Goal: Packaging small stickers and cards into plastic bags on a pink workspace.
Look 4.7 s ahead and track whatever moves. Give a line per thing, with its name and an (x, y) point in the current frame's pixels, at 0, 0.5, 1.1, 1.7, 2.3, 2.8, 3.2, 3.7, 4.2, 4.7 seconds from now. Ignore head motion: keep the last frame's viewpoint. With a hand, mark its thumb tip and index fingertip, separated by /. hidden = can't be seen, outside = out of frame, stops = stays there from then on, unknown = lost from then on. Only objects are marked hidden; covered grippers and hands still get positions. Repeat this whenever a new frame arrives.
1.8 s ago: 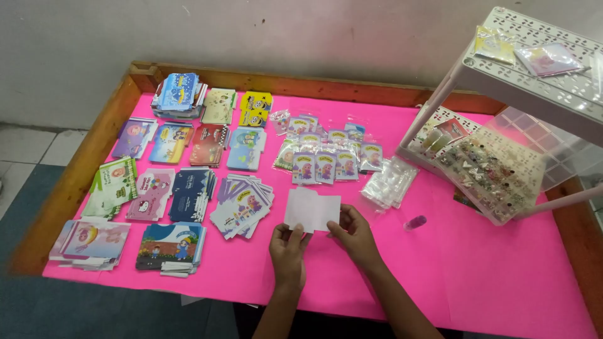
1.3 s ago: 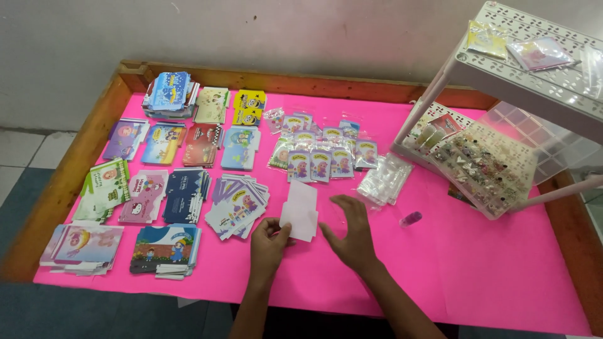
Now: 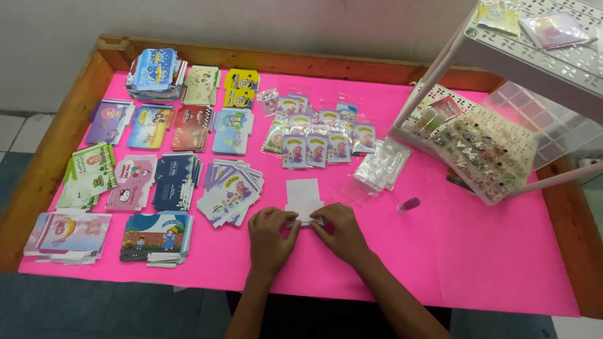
purple and white cartoon paper envelope: (304, 201) (304, 202) (303, 201) (303, 201) (304, 203) (304, 211) stops
left hand: (299, 222)/(296, 217) (298, 225)/(295, 216) (310, 242)/(305, 230) (308, 242)/(303, 231) (298, 227)/(295, 220) (293, 234)/(300, 228) (297, 241)/(294, 239) (301, 241)/(294, 237) (297, 231)/(289, 233) (297, 229)/(296, 224)
right hand: (312, 224)/(312, 218) (311, 226)/(312, 217) (311, 225)/(312, 218) (315, 226)/(313, 217) (316, 227)/(313, 220) (317, 234)/(307, 224) (311, 235)/(310, 227) (312, 233)/(311, 231) (311, 234)/(311, 229) (310, 231)/(309, 224)

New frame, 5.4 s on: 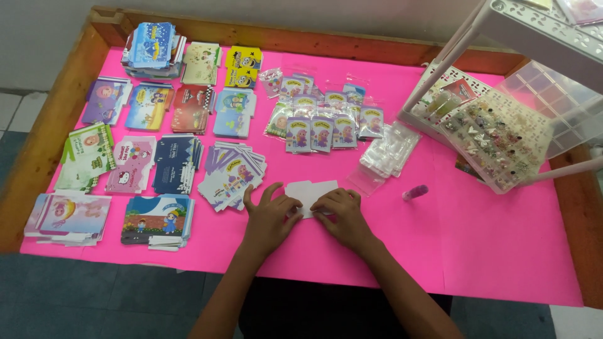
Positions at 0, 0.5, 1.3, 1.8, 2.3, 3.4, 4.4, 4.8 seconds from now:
left hand: (300, 213)/(299, 207) (321, 240)/(313, 215) (285, 234)/(283, 222) (298, 216)/(294, 209) (305, 211)/(297, 206) (310, 218)/(302, 210) (299, 229)/(298, 221) (299, 227)/(297, 220)
right hand: (316, 214)/(313, 209) (316, 215)/(315, 212) (315, 215)/(314, 213) (319, 214)/(314, 212) (315, 216)/(316, 201) (321, 202)/(317, 196) (309, 228)/(301, 216) (310, 229)/(300, 219)

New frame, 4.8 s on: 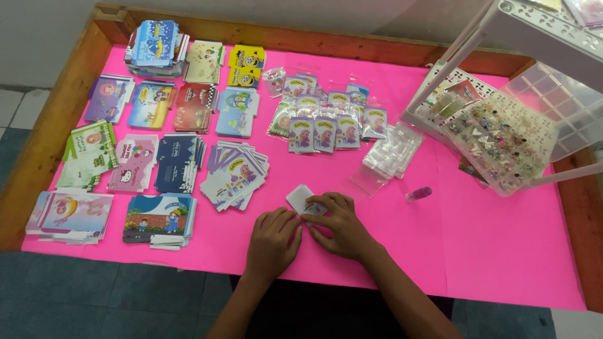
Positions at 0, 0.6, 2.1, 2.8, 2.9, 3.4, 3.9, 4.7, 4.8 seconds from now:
purple glue stick: (418, 194) (418, 194) (418, 194) (418, 194) (418, 194) (418, 194) (422, 194) (331, 209) (329, 210)
left hand: (301, 227)/(300, 220) (300, 224)/(299, 211) (316, 218)/(309, 189) (313, 220)/(298, 185) (310, 224)/(300, 188) (301, 199)/(303, 191) (304, 196)/(301, 172) (306, 202)/(307, 183) (308, 205)/(308, 184)
right hand: (312, 228)/(302, 219) (312, 228)/(302, 217) (309, 238)/(320, 199) (315, 221)/(316, 199) (318, 220)/(317, 201) (351, 215)/(354, 195) (408, 196)/(431, 194) (325, 216)/(327, 207) (321, 216)/(324, 206)

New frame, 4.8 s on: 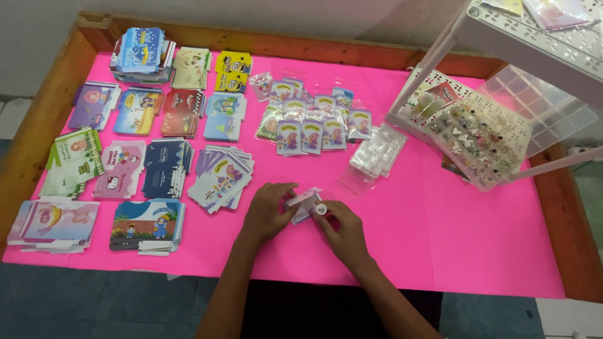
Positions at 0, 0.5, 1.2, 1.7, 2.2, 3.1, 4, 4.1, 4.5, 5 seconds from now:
purple and white cartoon paper envelope: (304, 204) (303, 203) (305, 204) (305, 202) (312, 194) (299, 204) stops
purple glue stick: (319, 210) (313, 211) (330, 201) (321, 205) (349, 189) (322, 195) (348, 196) (363, 192) (412, 192) (407, 190)
left hand: (298, 206)/(298, 185) (297, 217)/(298, 184) (296, 217)/(297, 183) (299, 209)/(295, 179) (321, 221)/(316, 203) (301, 217)/(299, 213) stops
right hand: (311, 216)/(315, 207) (307, 219)/(312, 208) (322, 209)/(330, 197) (307, 215)/(316, 203) (339, 198)/(344, 189) (315, 205)/(319, 193) (343, 211)/(353, 190) (354, 206)/(364, 191) (408, 196)/(415, 188) (395, 196)/(404, 184)

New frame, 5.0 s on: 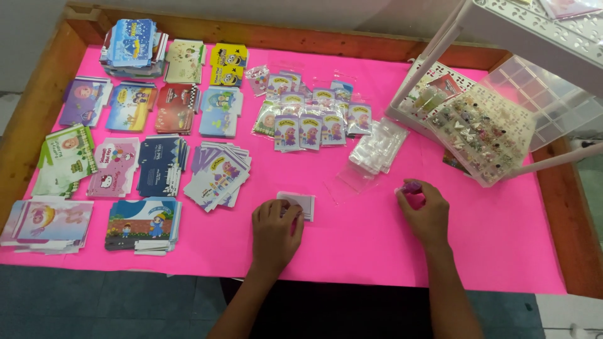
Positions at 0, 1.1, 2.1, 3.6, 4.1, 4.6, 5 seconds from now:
left hand: (299, 216)/(297, 212) (294, 216)/(288, 219) (293, 211)/(298, 192) (296, 210)/(298, 192) (297, 209)/(290, 184) (298, 200)/(295, 206) (287, 183)/(280, 184)
right hand: (397, 193)/(406, 182) (309, 203)/(306, 194) (298, 241)/(304, 204) (314, 220)/(313, 205) (310, 205)/(313, 195) (298, 218)/(303, 209) (303, 212)/(303, 214)

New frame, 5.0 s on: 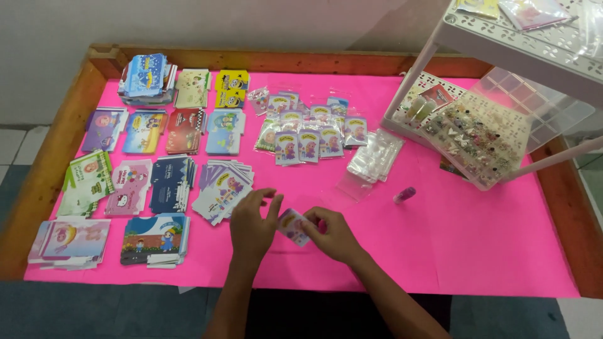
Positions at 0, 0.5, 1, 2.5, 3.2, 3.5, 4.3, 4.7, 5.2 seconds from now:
purple and white cartoon paper envelope: (295, 227) (292, 253) (313, 220) (332, 188) (313, 190) (312, 195) (299, 223) (301, 221) (295, 142)
small clear plastic bag: (335, 198) (334, 202) (317, 204) (296, 218) (296, 221) (300, 225) (298, 224) (299, 219) (293, 142)
left hand: (281, 195)/(276, 196) (324, 202)/(322, 203) (310, 203)/(306, 212) (305, 217)/(302, 202) (307, 214)/(305, 201) (309, 211)/(306, 199) (305, 208)/(303, 195) (299, 203)/(293, 190) (277, 199)/(285, 195)
right hand: (300, 222)/(300, 224) (294, 247)/(296, 244) (325, 218)/(324, 216) (335, 193)/(333, 192) (314, 198)/(314, 197) (317, 202)/(319, 195) (304, 216)/(302, 205) (311, 211)/(311, 200) (306, 134)/(309, 131)

